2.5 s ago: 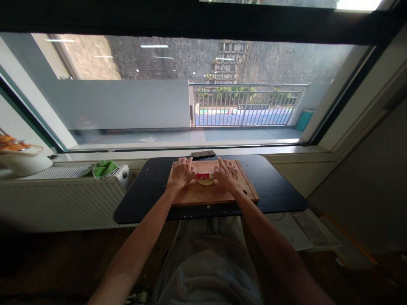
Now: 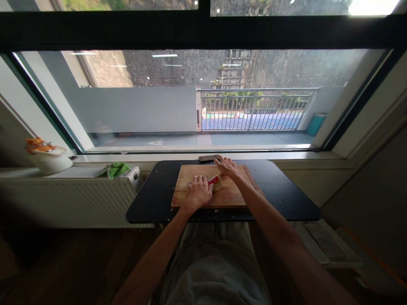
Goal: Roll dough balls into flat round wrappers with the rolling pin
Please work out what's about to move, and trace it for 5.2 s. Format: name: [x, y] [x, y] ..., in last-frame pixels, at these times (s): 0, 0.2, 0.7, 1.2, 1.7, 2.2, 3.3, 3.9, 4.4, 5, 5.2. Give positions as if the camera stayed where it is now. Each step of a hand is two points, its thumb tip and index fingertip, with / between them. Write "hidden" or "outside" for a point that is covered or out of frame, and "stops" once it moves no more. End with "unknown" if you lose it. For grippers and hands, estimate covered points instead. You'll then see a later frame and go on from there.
left hand: [212, 184]/[207, 181] [215, 188]/[210, 179] [206, 174]/[199, 170] [196, 169]/[194, 167] [196, 166]/[194, 164] [197, 164]/[195, 163] [197, 168]/[194, 167] [198, 170]/[196, 171] [198, 171]/[197, 171] stops

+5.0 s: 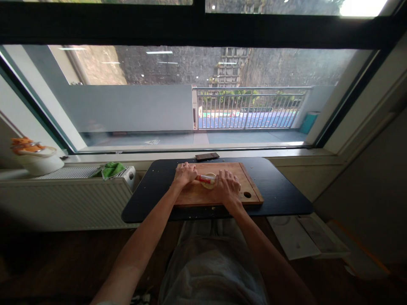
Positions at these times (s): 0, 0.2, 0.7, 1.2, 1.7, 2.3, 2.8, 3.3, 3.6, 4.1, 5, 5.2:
left hand: [195, 170]/[194, 168] [196, 171]/[195, 169] [189, 174]/[188, 170] [189, 177]/[188, 174] [191, 175]/[190, 177] [189, 169]/[187, 171] [192, 168]/[191, 168] [189, 166]/[187, 163] [187, 166]/[183, 157] [186, 164]/[183, 160] [187, 164]/[184, 162] [187, 166]/[185, 163]
right hand: [213, 180]/[219, 173] [215, 180]/[220, 172] [214, 182]/[218, 175] [213, 169]/[213, 168] [209, 162]/[209, 163] [209, 157]/[208, 161] [209, 159]/[208, 162] stops

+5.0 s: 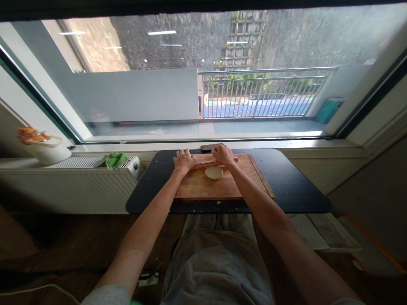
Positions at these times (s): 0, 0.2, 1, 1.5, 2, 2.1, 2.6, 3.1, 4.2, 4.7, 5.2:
wooden rolling pin with red label: [207, 164] [208, 163] [209, 166] [209, 166] [210, 168] [209, 168] [210, 170] [210, 171] [214, 168] [214, 164] [214, 162]
left hand: [192, 155]/[189, 152] [192, 157]/[190, 154] [193, 158]/[192, 160] [192, 160]/[193, 160] [192, 161]/[193, 161] [192, 161]/[193, 161] [193, 162]/[193, 161] [194, 164]/[196, 164] [201, 157]/[200, 158] [202, 156]/[200, 156] [203, 156]/[201, 154]
right hand: [215, 150]/[214, 153] [215, 152]/[214, 154] [215, 154]/[215, 154] [218, 157]/[216, 149] [219, 160]/[217, 152] [220, 160]/[217, 152] [219, 161]/[218, 160] [219, 166]/[220, 169] [226, 165]/[223, 157] [227, 154]/[226, 152] [227, 154]/[227, 151]

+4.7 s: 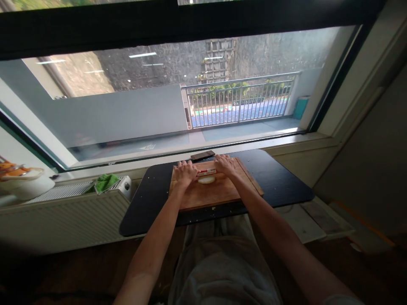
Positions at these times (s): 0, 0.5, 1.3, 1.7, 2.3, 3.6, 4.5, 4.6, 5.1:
wooden rolling pin with red label: [205, 172] [205, 170] [207, 172] [207, 172] [208, 175] [207, 183] stops
left hand: [192, 166]/[191, 167] [194, 165]/[192, 164] [193, 167]/[192, 167] [193, 168]/[192, 168] [193, 168]/[192, 171] [197, 188]/[194, 179] [197, 193]/[194, 184] stops
right hand: [216, 160]/[216, 159] [217, 161]/[217, 158] [219, 163]/[217, 161] [219, 164]/[217, 163] [221, 166]/[218, 165] [223, 175]/[224, 178] [223, 179]/[223, 180] stops

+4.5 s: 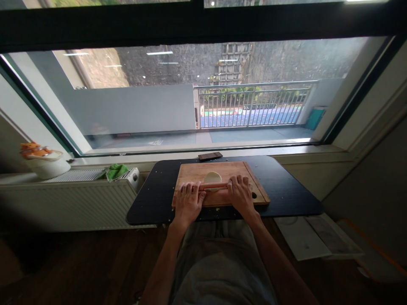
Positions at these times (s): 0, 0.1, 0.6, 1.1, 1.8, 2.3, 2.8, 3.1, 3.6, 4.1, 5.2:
wooden rolling pin with red label: [214, 186] [214, 187] [214, 187] [213, 184] [212, 177] [210, 175] [211, 174] [211, 172] [210, 173] [204, 171] hidden
left hand: [203, 192]/[200, 183] [203, 192]/[200, 183] [202, 192]/[200, 181] [202, 188]/[200, 176] [202, 172]/[199, 170] [202, 168]/[199, 172] [200, 166]/[198, 170] [201, 168]/[198, 171] [197, 166]/[197, 171] [190, 161]/[189, 171] unknown
right hand: [229, 181]/[229, 183] [229, 181]/[229, 183] [229, 181]/[229, 183] [228, 177]/[226, 179] [226, 168]/[225, 172] [224, 165]/[224, 167] [223, 164]/[223, 165] [224, 164]/[223, 167] [220, 165]/[221, 170] [209, 178]/[209, 178] [207, 171]/[207, 170]

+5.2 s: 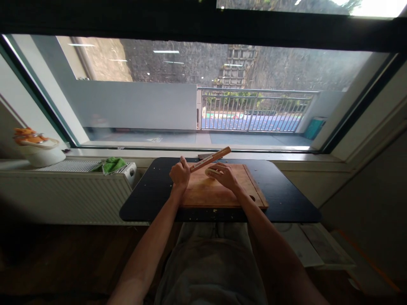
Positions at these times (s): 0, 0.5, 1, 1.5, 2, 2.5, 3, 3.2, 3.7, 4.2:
wooden rolling pin with red label: hidden hidden [206, 168] [208, 173] [208, 174] [209, 176] [210, 179] [210, 181] [210, 185] [206, 181]
flat round piece of dough: [211, 173] [210, 176] [213, 187] stops
right hand: [207, 171]/[206, 170] [207, 172]/[207, 177] [209, 172]/[208, 180] [227, 160]/[225, 169] [222, 166]/[223, 173] [224, 172]/[222, 170] [227, 176]/[224, 175] [229, 177]/[226, 176] [226, 178]/[226, 179] [216, 177]/[213, 168]

